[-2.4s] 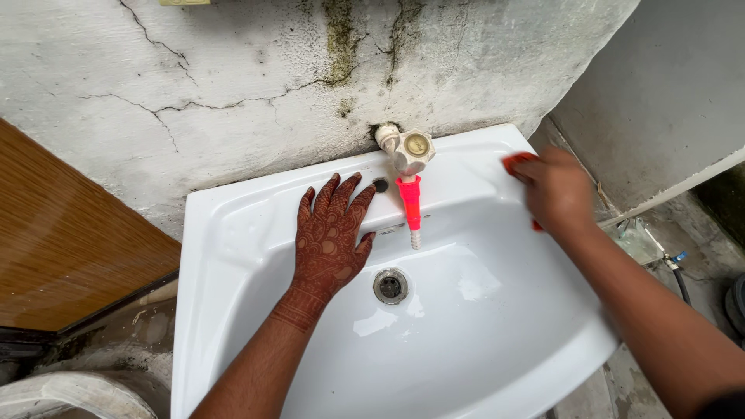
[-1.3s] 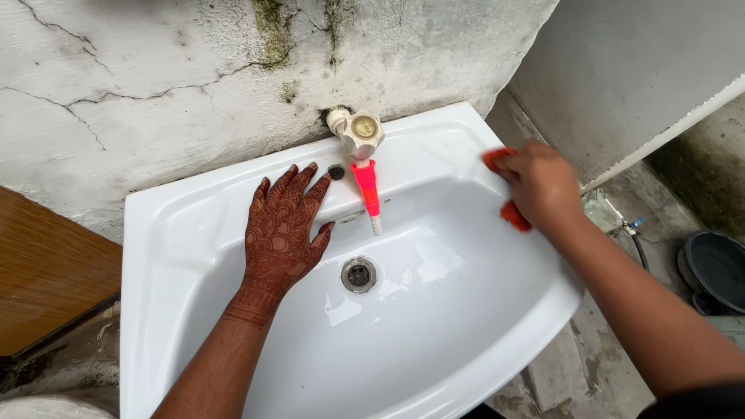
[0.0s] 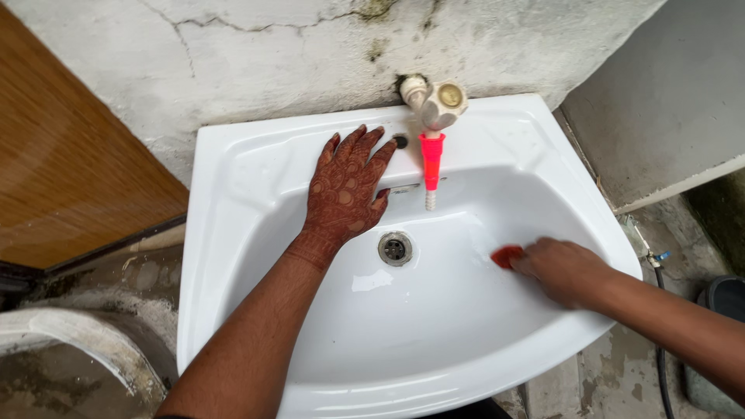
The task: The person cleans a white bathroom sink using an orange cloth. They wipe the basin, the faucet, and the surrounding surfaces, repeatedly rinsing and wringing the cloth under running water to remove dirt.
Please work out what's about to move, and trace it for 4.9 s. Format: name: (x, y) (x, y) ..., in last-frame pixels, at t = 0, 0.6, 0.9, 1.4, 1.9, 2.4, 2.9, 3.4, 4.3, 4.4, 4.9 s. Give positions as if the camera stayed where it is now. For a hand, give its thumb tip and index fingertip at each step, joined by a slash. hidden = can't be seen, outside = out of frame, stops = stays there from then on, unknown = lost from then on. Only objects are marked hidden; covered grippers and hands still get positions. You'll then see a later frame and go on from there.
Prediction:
orange cloth: (509, 257) (480, 317) (452, 285) (383, 340) (512, 260) (300, 351) (394, 247) (376, 250) (411, 357) (450, 340) (412, 244)
left hand: (385, 193)/(391, 141) (388, 193)/(390, 141) (386, 191)/(388, 140) (386, 194)/(389, 143) (388, 193)/(390, 142) (381, 182)/(381, 136) (385, 186)/(385, 141) (389, 189)/(388, 144) (385, 183)/(384, 141) (388, 185)/(385, 144) (399, 227)/(400, 182)
right hand: (537, 273)/(531, 274) (505, 320)/(473, 316) (453, 275)/(428, 268) (386, 345)/(386, 343) (529, 260)/(516, 257) (284, 344)/(280, 336) (401, 257)/(398, 240) (376, 266)/(368, 250) (413, 362)/(378, 364) (444, 348)/(427, 340) (434, 225)/(403, 208)

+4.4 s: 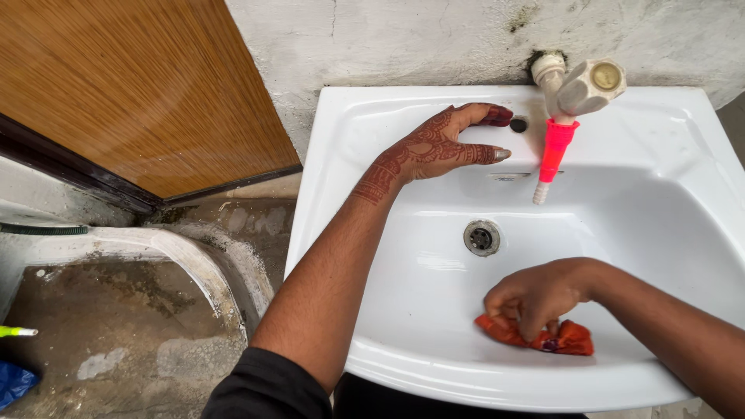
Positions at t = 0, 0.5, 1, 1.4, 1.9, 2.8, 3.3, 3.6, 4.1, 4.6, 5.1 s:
orange cloth: (538, 335) (519, 226) (527, 232) (521, 195) (517, 154) (491, 118) (360, 139) (473, 116) (351, 167) (341, 120) (286, 276)
left hand: (506, 160)/(505, 116) (516, 204)/(518, 158) (525, 180)/(538, 165) (531, 160)/(520, 162) (483, 130)/(466, 142) (511, 160)/(526, 121) (391, 178)/(358, 117) (485, 156)/(497, 106) (347, 201)/(339, 161) (396, 176)/(308, 103) (310, 289)/(269, 279)
right hand: (530, 341)/(511, 329) (548, 210)/(517, 187) (524, 179)/(511, 174) (556, 158)/(530, 160) (578, 144)/(565, 135) (619, 110)/(628, 95) (603, 113)/(615, 88) (602, 119)/(603, 105) (600, 124)/(599, 106) (596, 130)/(596, 112) (595, 130)/(595, 116)

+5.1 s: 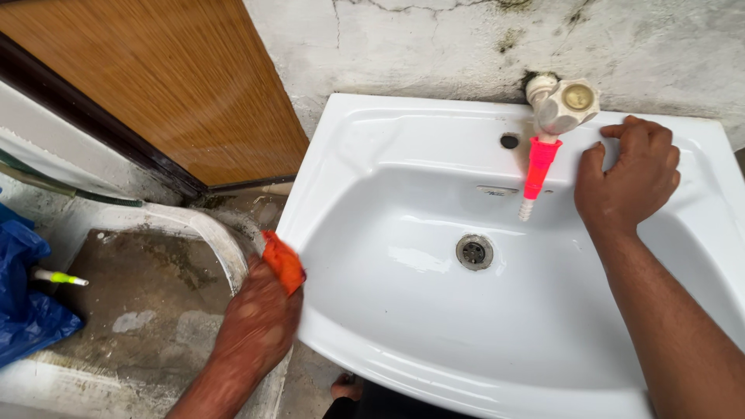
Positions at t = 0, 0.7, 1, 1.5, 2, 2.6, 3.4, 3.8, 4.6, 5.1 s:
orange cloth: (282, 263) (320, 285) (482, 348) (311, 254) (529, 363) (556, 328) (503, 357) (575, 286) (457, 246) (493, 356)
left hand: (299, 277)/(268, 263) (366, 337)/(374, 314) (491, 363)/(501, 359) (340, 309)/(348, 274) (575, 342)/(575, 330) (582, 360)/(568, 359) (501, 380)/(508, 392) (568, 333)/(598, 300) (475, 285)/(485, 248) (499, 386)/(515, 368)

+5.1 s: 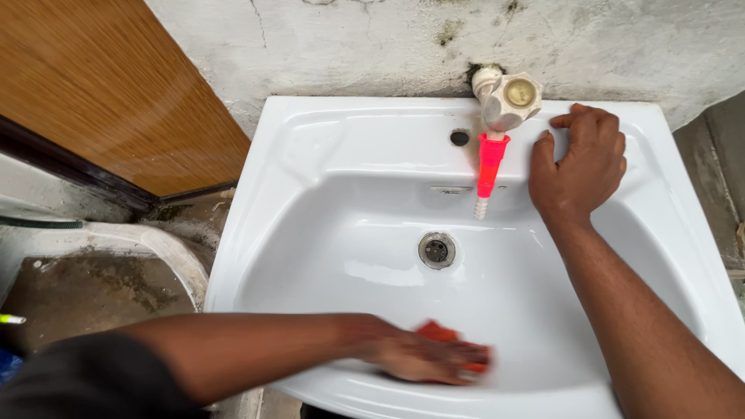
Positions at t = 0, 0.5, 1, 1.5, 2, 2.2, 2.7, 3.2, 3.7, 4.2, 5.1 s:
orange cloth: (454, 347) (396, 276) (407, 152) (410, 138) (405, 136) (386, 136) (326, 153) (439, 130) (287, 191) (411, 204) (529, 246)
left hand: (460, 379)/(477, 355) (411, 236)/(433, 252) (404, 136)/(415, 123) (307, 82)/(301, 88) (288, 84)/(283, 92) (285, 85)/(281, 95) (295, 95)/(289, 94) (296, 93)/(296, 93) (298, 91)/(297, 90) (304, 92)/(301, 84) (307, 90)/(301, 82)
right hand: (549, 142)/(554, 132) (570, 119)/(571, 117) (386, 205)/(406, 139) (377, 179)/(395, 121) (384, 178)/(394, 124) (342, 171)/(371, 113) (324, 194)/(322, 144) (358, 147)/(441, 111) (273, 246)/(273, 192) (425, 235)/(411, 201) (509, 289)/(518, 243)

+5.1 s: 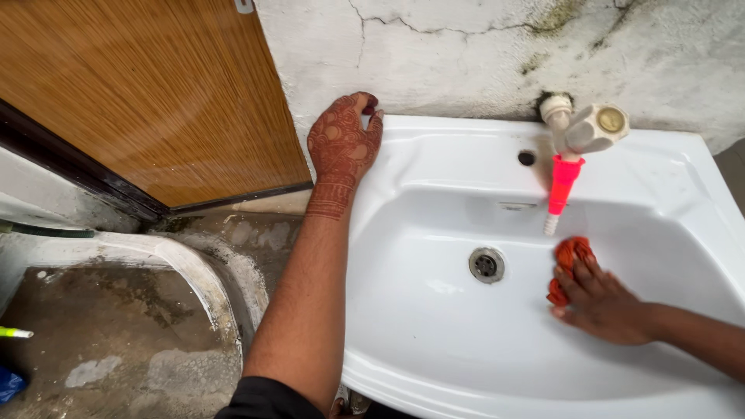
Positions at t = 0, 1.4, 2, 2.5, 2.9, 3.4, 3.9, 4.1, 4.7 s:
orange cloth: (570, 268) (586, 255) (419, 333) (565, 263) (396, 330) (487, 307) (563, 288) (542, 296) (473, 323)
left hand: (378, 113)/(369, 105) (490, 180)/(449, 125) (486, 172)/(452, 123) (488, 174)/(451, 122) (490, 171)/(453, 120) (491, 172)/(457, 121) (488, 175)/(456, 124) (486, 171)/(454, 122) (490, 175)/(459, 128)
right hand: (554, 309)/(557, 265) (597, 322)/(585, 266) (452, 356)/(418, 336) (556, 326)/(552, 274) (432, 362)/(398, 337) (380, 348)/(374, 306) (524, 358)/(543, 295) (380, 348)/(372, 316) (484, 382)/(463, 341)

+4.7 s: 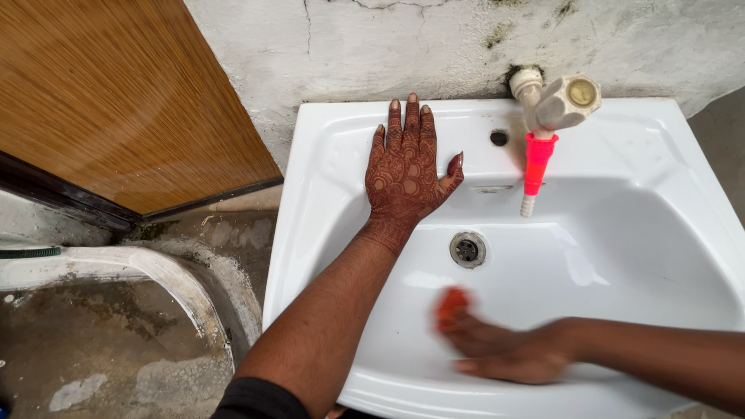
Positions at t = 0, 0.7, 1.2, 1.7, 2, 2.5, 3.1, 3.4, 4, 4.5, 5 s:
orange cloth: (453, 306) (487, 313) (642, 289) (602, 311) (578, 281) (547, 241) (528, 319) (421, 341) (581, 254) (562, 152) (520, 79)
left hand: (457, 155)/(422, 109) (454, 156)/(420, 110) (456, 153)/(423, 108) (456, 149)/(425, 105) (453, 152)/(422, 107) (453, 157)/(424, 110) (453, 149)/(425, 108) (457, 153)/(429, 111) (457, 153)/(429, 109) (461, 147)/(434, 104) (456, 139)/(435, 104)
right hand: (465, 364)/(445, 323) (500, 363)/(487, 334) (652, 319)/(599, 284) (615, 337)/(586, 330) (360, 349)/(344, 320) (506, 286)/(531, 249) (563, 347)/(525, 340) (458, 377)/(411, 360) (583, 305)/(583, 295) (576, 184)/(568, 150) (525, 60)/(534, 70)

